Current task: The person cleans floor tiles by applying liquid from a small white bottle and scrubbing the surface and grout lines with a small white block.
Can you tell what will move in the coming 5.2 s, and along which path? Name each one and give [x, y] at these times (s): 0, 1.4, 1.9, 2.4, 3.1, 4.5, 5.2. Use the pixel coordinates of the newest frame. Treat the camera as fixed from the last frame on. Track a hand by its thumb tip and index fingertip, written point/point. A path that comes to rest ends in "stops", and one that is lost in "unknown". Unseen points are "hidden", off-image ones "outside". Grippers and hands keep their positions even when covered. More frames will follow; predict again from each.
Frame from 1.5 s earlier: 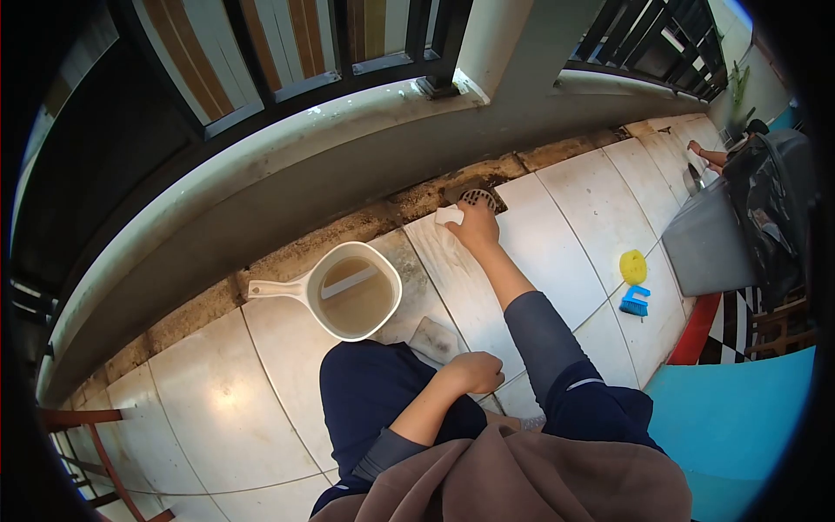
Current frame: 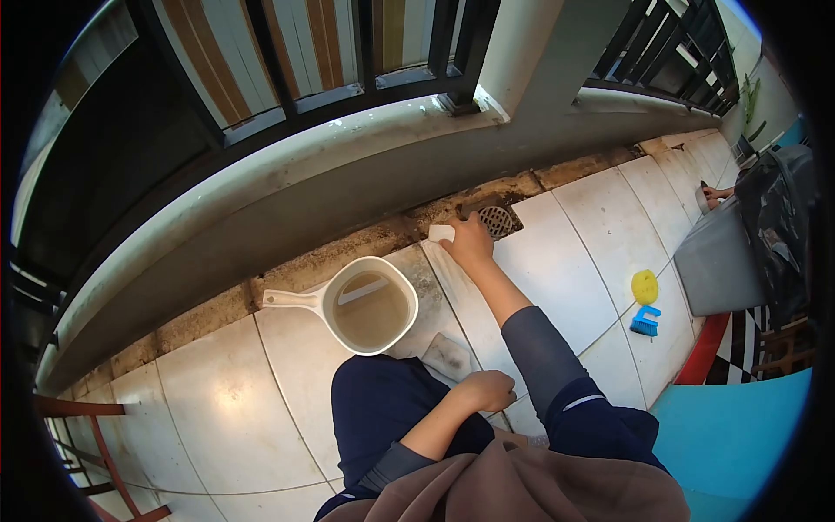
small white scrubbing block: [444, 234] [580, 401] [578, 406] [590, 406] [591, 417] [574, 433] [563, 392]
left hand: [511, 394]/[503, 393] [528, 430]/[530, 436] [531, 429]/[533, 435] [533, 434]/[534, 438] [575, 440]/[576, 429] [567, 422]/[577, 422] [524, 436]/[515, 432]
right hand: [445, 243]/[452, 224] [588, 407]/[582, 402] [588, 410]/[585, 405] [608, 408]/[589, 401] [576, 429]/[605, 411] [572, 437]/[588, 430] [571, 404]/[570, 384]

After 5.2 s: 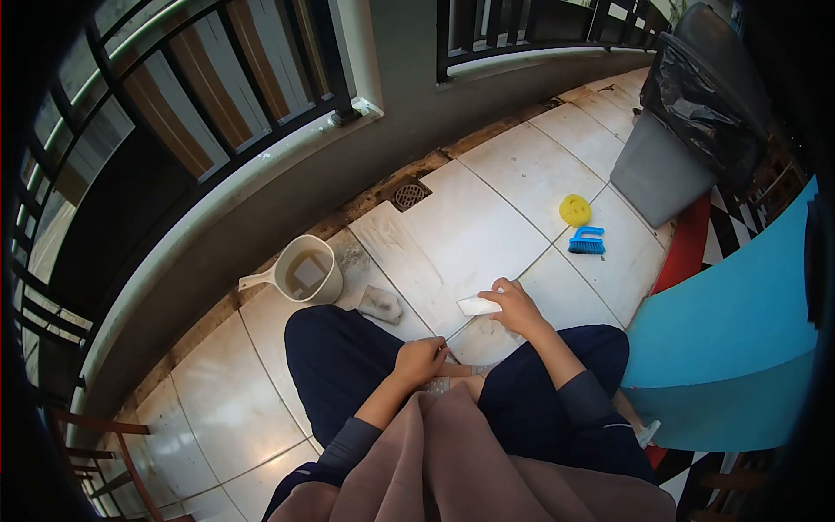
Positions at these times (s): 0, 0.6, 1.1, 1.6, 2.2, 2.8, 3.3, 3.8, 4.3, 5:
small white scrubbing block: [479, 305] [462, 315] [453, 327] [475, 309] [477, 310] [471, 314] [486, 280] [473, 277] [447, 302] [404, 223]
left hand: [448, 350]/[441, 351] [468, 367]/[460, 370] stops
right hand: [494, 317]/[483, 296] [471, 325]/[466, 308] [464, 336]/[458, 322] [486, 317]/[483, 301] [487, 320]/[481, 304] [480, 322]/[477, 306] [491, 289]/[493, 273] [476, 286]/[479, 269] [455, 313]/[454, 295] [408, 231]/[409, 215]

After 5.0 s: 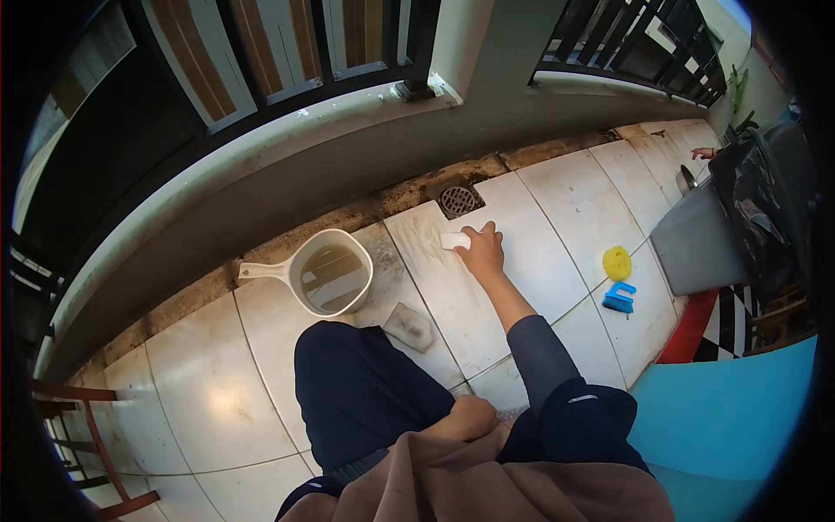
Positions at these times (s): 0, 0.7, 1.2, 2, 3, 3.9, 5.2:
small white scrubbing block: [457, 240] [456, 243] [489, 327] [427, 228] [402, 220] [412, 257] [415, 259]
right hand: [460, 251]/[465, 232] [460, 254]/[465, 235] [496, 341]/[499, 320] [432, 238]/[436, 219] [408, 230]/[411, 211] [420, 269]/[420, 249] [422, 270]/[424, 251]

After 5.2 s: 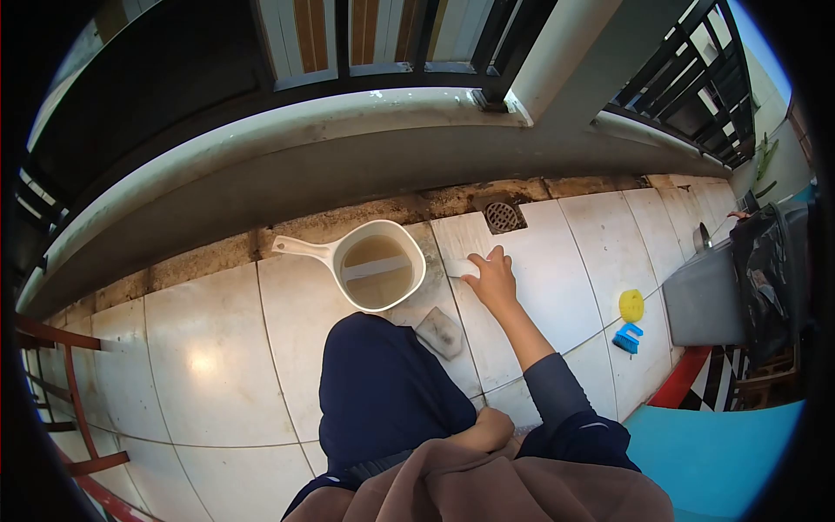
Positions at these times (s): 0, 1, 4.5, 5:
small white scrubbing block: [462, 268] [465, 273] [484, 213] [489, 218]
right hand: [467, 280]/[472, 261] [471, 287]/[476, 268] [485, 220]/[494, 205] [488, 227]/[498, 213]

